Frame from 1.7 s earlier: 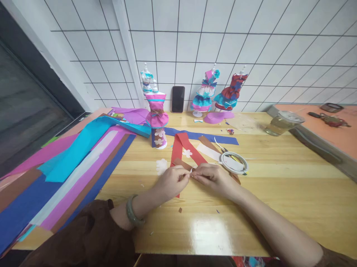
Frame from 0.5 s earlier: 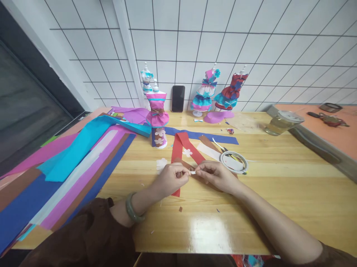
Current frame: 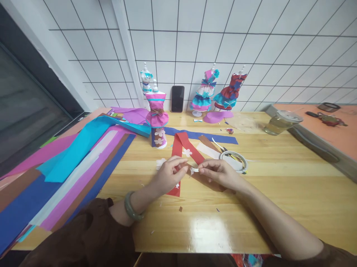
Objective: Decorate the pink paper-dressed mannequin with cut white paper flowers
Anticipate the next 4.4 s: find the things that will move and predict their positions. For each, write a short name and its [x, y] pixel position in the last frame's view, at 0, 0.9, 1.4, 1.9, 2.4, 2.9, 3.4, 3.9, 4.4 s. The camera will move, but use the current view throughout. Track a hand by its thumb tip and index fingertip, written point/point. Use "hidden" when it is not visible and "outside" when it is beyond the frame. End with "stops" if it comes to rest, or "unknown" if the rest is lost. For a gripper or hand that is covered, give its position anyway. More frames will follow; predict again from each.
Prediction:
left hand: [187, 168]/[190, 162] [193, 183]/[193, 183] [193, 175]/[191, 175] [194, 174]/[193, 179] [193, 173]/[191, 172] [195, 178]/[195, 178] [194, 176]/[194, 181] [193, 177]/[191, 167] [194, 177]/[193, 170]
right hand: [201, 171]/[198, 173] [207, 166]/[202, 161] [198, 178]/[191, 174] [198, 175]/[193, 177] [197, 169]/[196, 174] [197, 172]/[196, 178] [198, 173]/[195, 177] stops

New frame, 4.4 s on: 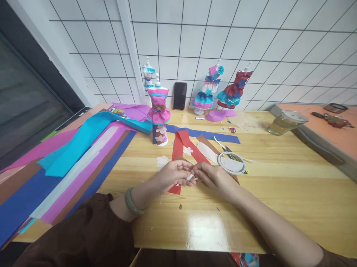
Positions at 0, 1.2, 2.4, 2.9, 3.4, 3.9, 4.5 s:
green and yellow thread snips: [234, 156] [234, 156] [236, 161] [240, 161] [236, 155] [204, 169] [197, 175]
right hand: [197, 172]/[194, 175] [243, 155]/[243, 153] [239, 160]/[237, 157] [244, 161]/[241, 154] [236, 156]/[229, 152] [212, 173]/[205, 176] [202, 178]/[200, 184]

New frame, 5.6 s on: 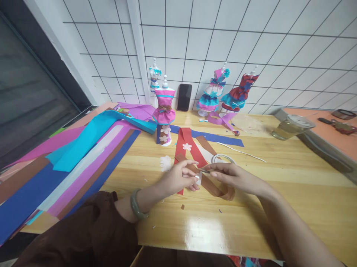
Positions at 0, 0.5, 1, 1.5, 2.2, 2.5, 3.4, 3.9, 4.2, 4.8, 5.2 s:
white double-sided tape roll: [224, 162] [224, 162] [224, 161] [235, 145] [255, 135] [234, 143] [224, 146] [245, 143] [269, 147] [270, 155] [271, 161]
green and yellow thread snips: [204, 171] [239, 153] [250, 165] stops
red paper strip: [188, 139] [188, 139] [188, 139] [195, 138] [206, 142] [207, 155] [197, 158] [197, 157] [196, 158] [200, 159] [191, 167]
pinkish-white paper strip: [205, 154] [205, 154] [205, 154] [226, 150] [243, 151] [225, 153] [207, 171] [204, 170] [215, 181] [220, 178] [213, 189]
left hand: [201, 180]/[197, 165] [202, 178]/[197, 161] [197, 169]/[191, 152] [198, 172]/[191, 151] [202, 183]/[193, 152] [203, 176]/[188, 142] [204, 180]/[189, 145] [202, 176]/[190, 146] [206, 187]/[198, 153] [203, 182]/[198, 153] [183, 154]/[181, 144]
right hand: [212, 176]/[204, 175] [239, 153]/[239, 156] [217, 168]/[224, 173] [236, 158]/[237, 158] [246, 149]/[250, 146] [229, 163]/[232, 159] [228, 161]/[229, 159] [252, 148]/[250, 146] [273, 149]/[273, 150] [255, 153]/[251, 148] [211, 161]/[205, 159]

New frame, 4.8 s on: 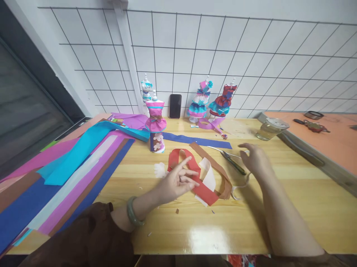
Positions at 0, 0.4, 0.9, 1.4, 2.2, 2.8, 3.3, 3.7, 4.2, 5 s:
red paper strip: [191, 163] [182, 171] stops
pinkish-white paper strip: [209, 179] [203, 190] [200, 188] [199, 186] [197, 188] stops
white paper flower: hidden hidden hidden hidden hidden [190, 157] [178, 161] [174, 165] [181, 178] [182, 180]
left hand: [194, 184]/[188, 157] [174, 159]/[172, 150] [168, 156]/[165, 148] [171, 161]/[174, 157] [169, 158]/[171, 154] [170, 159]/[171, 154] [174, 161]/[167, 147] [175, 163]/[168, 146] [184, 174]/[181, 153] [188, 177]/[184, 155]
right hand: [241, 154]/[237, 149] [201, 164]/[196, 163] [198, 162]/[195, 161] [196, 163]/[194, 157] [191, 163]/[189, 163] [193, 156]/[196, 161] [185, 162]/[185, 164] [181, 168]/[180, 170] [187, 156]/[185, 155] [187, 156]/[185, 159]

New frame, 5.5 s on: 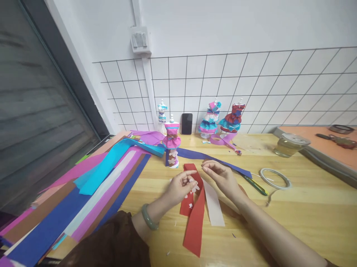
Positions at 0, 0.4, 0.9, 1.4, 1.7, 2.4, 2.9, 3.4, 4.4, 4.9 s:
left hand: [198, 182]/[197, 172] [169, 147]/[167, 141] [163, 124]/[162, 122] [164, 128]/[165, 125] [167, 130]/[164, 124] [168, 131]/[166, 126] stops
right hand: [205, 169]/[204, 171] [208, 167]/[206, 170] [206, 163]/[203, 165] [192, 150]/[191, 149] [178, 128]/[181, 124] [173, 127]/[176, 123] [172, 127]/[176, 122] [171, 127]/[175, 122] [172, 129]/[173, 125] [170, 131]/[173, 125]

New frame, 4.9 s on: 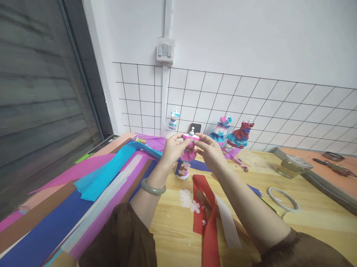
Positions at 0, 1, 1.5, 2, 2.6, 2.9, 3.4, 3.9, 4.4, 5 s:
white paper flower: hidden [182, 146] [192, 144] [194, 144] [195, 140] [191, 137] [192, 137] [193, 137] [192, 137] [197, 139]
left hand: [192, 139]/[188, 136] [188, 137]/[183, 131] [194, 142]/[190, 128] [197, 144]/[190, 126] [186, 140]/[182, 126] [189, 145]/[185, 128] [190, 146]/[188, 128] [190, 146]/[187, 129] [190, 145]/[185, 128] [187, 143]/[182, 128]
right hand: [195, 141]/[195, 134] [197, 139]/[196, 134] [200, 141]/[199, 136] [207, 144]/[205, 140] [201, 141]/[199, 140] [197, 137]/[196, 137] [197, 137]/[198, 136] [198, 138]/[201, 131] [198, 137]/[200, 131] [207, 141]/[208, 137]

